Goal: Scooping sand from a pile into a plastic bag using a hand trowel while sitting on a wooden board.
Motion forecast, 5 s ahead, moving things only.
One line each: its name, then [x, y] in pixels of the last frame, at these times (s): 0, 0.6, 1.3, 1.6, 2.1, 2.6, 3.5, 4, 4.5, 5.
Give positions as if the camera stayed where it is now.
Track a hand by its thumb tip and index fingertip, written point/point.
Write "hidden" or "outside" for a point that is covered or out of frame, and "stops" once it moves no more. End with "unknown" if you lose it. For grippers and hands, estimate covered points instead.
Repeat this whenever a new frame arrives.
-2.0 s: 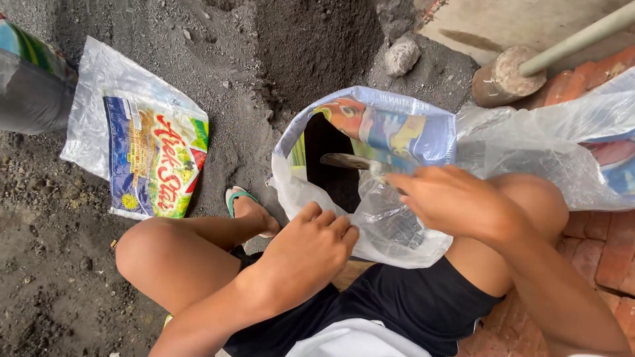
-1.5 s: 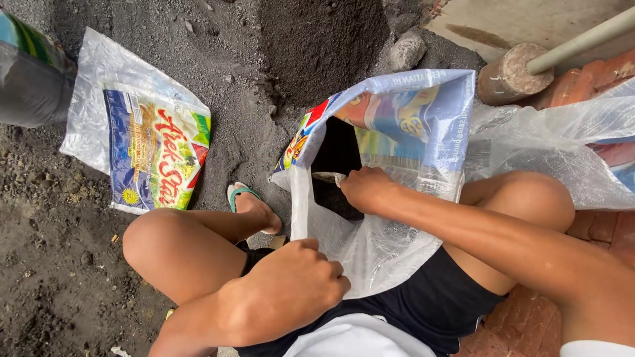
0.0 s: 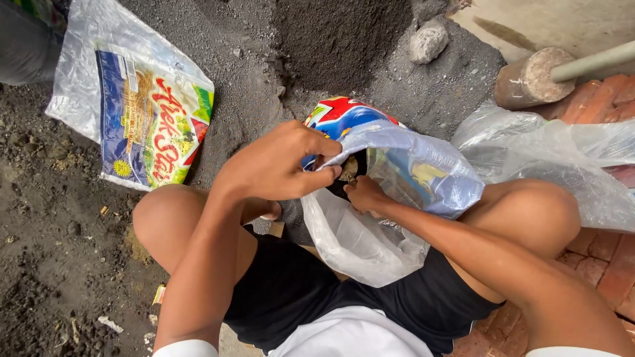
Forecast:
metal hand trowel with wooden handle: [348, 172] [338, 169] [344, 173] [338, 157] [353, 153] [399, 178] [443, 14] outside [540, 135] [368, 149]
left hand: [332, 171]/[319, 180] [321, 156]/[308, 167] [306, 162]/[300, 178] [308, 151]/[301, 167] [316, 154]/[307, 168] [325, 151]/[297, 160] [349, 35]/[348, 10] [347, 166]/[354, 117] [328, 137]/[301, 152] [341, 127]/[327, 146]
right hand: [345, 186]/[358, 183] [335, 177]/[346, 177] [345, 197]/[353, 194] [337, 181]/[350, 168] [362, 179]/[364, 179] [449, 227]/[435, 202] [475, 69]/[464, 75] [494, 64]/[510, 28] [618, 262]/[621, 204] [398, 184]/[399, 184]

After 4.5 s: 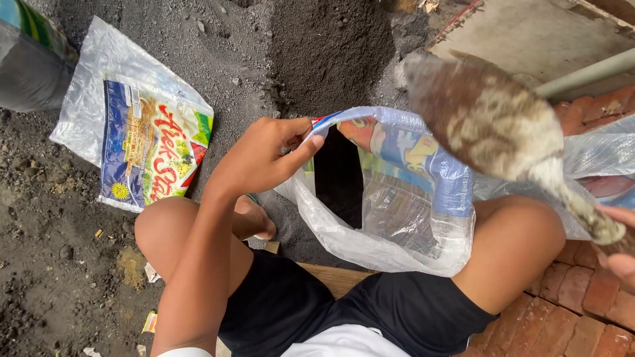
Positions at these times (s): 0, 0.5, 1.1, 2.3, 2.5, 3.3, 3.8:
metal hand trowel with wooden handle: [516, 144] [359, 159] [365, 151] [347, 203] [342, 204] [340, 202] [336, 188]
left hand: [320, 138]/[297, 153] [332, 129]/[320, 147] [338, 151]/[322, 164] [333, 178]/[309, 188] [332, 179]/[311, 191] [315, 174]/[294, 184] [312, 174]/[291, 184]
right hand: [598, 257]/[595, 204] [388, 191]/[389, 192] [375, 175]/[375, 158] [344, 217]/[353, 208] [336, 219]/[348, 206] [345, 222]/[345, 200] [341, 208]/[343, 189]

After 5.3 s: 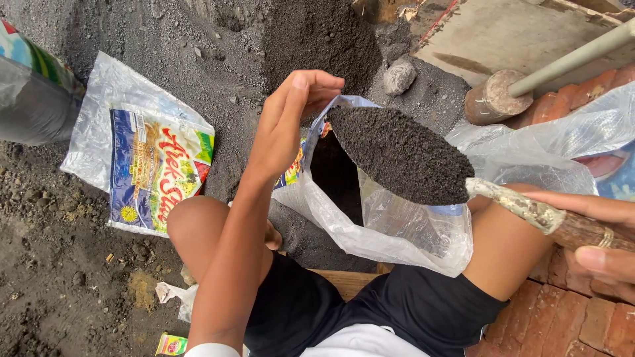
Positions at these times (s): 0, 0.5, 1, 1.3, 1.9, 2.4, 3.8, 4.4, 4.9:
metal hand trowel with wooden handle: [446, 177] [464, 121] [360, 56] [395, 3] [474, 98] [355, 157] [345, 195] stops
clear plastic bag with blue printed panel: [377, 203] [377, 203] [377, 203] [377, 203] [377, 187] [378, 188] [383, 192] [376, 186] [377, 172]
left hand: [303, 79]/[339, 83] [304, 31]/[349, 34] [299, 36]/[302, 40] [332, 57]/[341, 57] [315, 157]/[291, 163] [311, 150]/[300, 167] [322, 176]/[303, 190] [318, 174]/[301, 186] [317, 146]/[293, 163]
right hand: [568, 247]/[529, 195] [609, 185]/[556, 138] [383, 77]/[379, 56] [405, 63]/[412, 22] [573, 188]/[549, 140] [401, 185]/[384, 174] [345, 220]/[355, 207] [341, 214]/[344, 199] [349, 205]/[343, 192]

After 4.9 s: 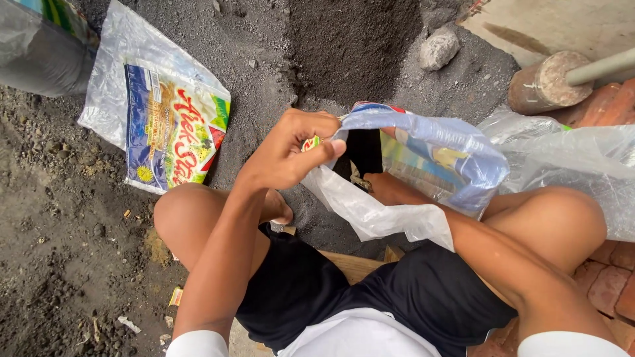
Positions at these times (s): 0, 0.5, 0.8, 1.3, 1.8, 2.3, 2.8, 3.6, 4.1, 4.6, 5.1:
metal hand trowel with wooden handle: [358, 179] [359, 185] [370, 177] [429, 195] [531, 185] [476, 42] outside [382, 164] [376, 152] [371, 144] [368, 138]
clear plastic bag with blue printed panel: [407, 174] [409, 181] [414, 186] [418, 191] [414, 195] [416, 182] [416, 182] [405, 188] [406, 177] [408, 188] [402, 184]
left hand: [345, 145]/[316, 161] [342, 153]/[310, 162] [342, 156]/[315, 164] [337, 145]/[310, 160] [341, 124]/[333, 131] outside [373, 95]/[395, 59] [348, 153]/[376, 107] [328, 161]/[371, 124] [337, 173]/[370, 138] [325, 148]/[355, 125]
right hand: [367, 191]/[361, 177] [367, 204]/[367, 190] [391, 198]/[384, 192] [467, 239]/[458, 230] [605, 279]/[570, 256] [475, 90]/[461, 78] [502, 33]/outside [419, 182]/[414, 173] [365, 158]/[371, 167] [378, 151]/[386, 163] [375, 159]/[377, 149]

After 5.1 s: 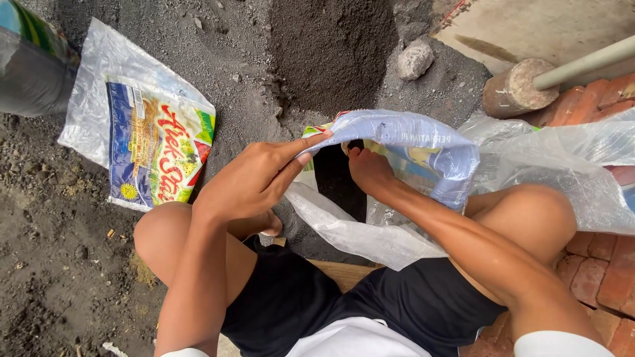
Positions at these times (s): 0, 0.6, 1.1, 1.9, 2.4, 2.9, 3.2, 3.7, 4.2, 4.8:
metal hand trowel with wooden handle: [350, 147] [364, 149] [363, 153] [362, 159] [381, 167] [381, 167] [381, 167] [381, 167] [352, 161] [353, 150]
clear plastic bag with blue printed panel: [382, 188] [386, 186] [379, 200] [385, 197] [380, 188] [385, 195] [383, 210] [364, 159] [363, 172] [359, 169]
left hand: [304, 158]/[331, 135] [342, 245]/[335, 232] [314, 284]/[290, 291] [289, 153]/[298, 160] [300, 194]/[285, 206] [296, 197]/[297, 218] [298, 213]/[266, 231] [270, 157]/[247, 174] [349, 101]/[335, 86] [350, 120]/[343, 114]
right hand: [359, 167]/[360, 157] [382, 168]/[377, 162] [374, 191]/[363, 180] [382, 170]/[376, 150] [444, 162]/[460, 168] [456, 133]/[463, 140] [471, 145]/[483, 161] [445, 70]/[485, 99] [340, 141]/[354, 142] [374, 152]/[374, 153]

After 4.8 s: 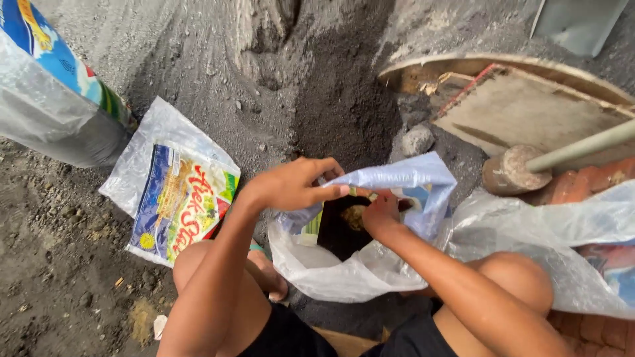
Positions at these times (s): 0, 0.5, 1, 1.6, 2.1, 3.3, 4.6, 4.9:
metal hand trowel with wooden handle: [357, 215] [360, 219] [363, 199] [357, 210] hidden [358, 232] [356, 231] [376, 240]
clear plastic bag with blue printed panel: [357, 230] [368, 229] [370, 232] [367, 230] [381, 241] [365, 260] [379, 241] [376, 238]
left hand: [347, 187]/[343, 182] [335, 199]/[334, 197] [337, 192]/[322, 203] [323, 202]/[319, 199] [341, 246]/[339, 224] [315, 235]/[306, 237] [323, 202]/[312, 218] [324, 199]/[343, 176]
right hand: [376, 218]/[376, 219] [382, 215]/[386, 216] [374, 205]/[375, 211] [372, 232]/[376, 243] [364, 238]/[375, 245] [359, 247]/[374, 255] [375, 250]/[372, 250] [419, 283]/[404, 266]

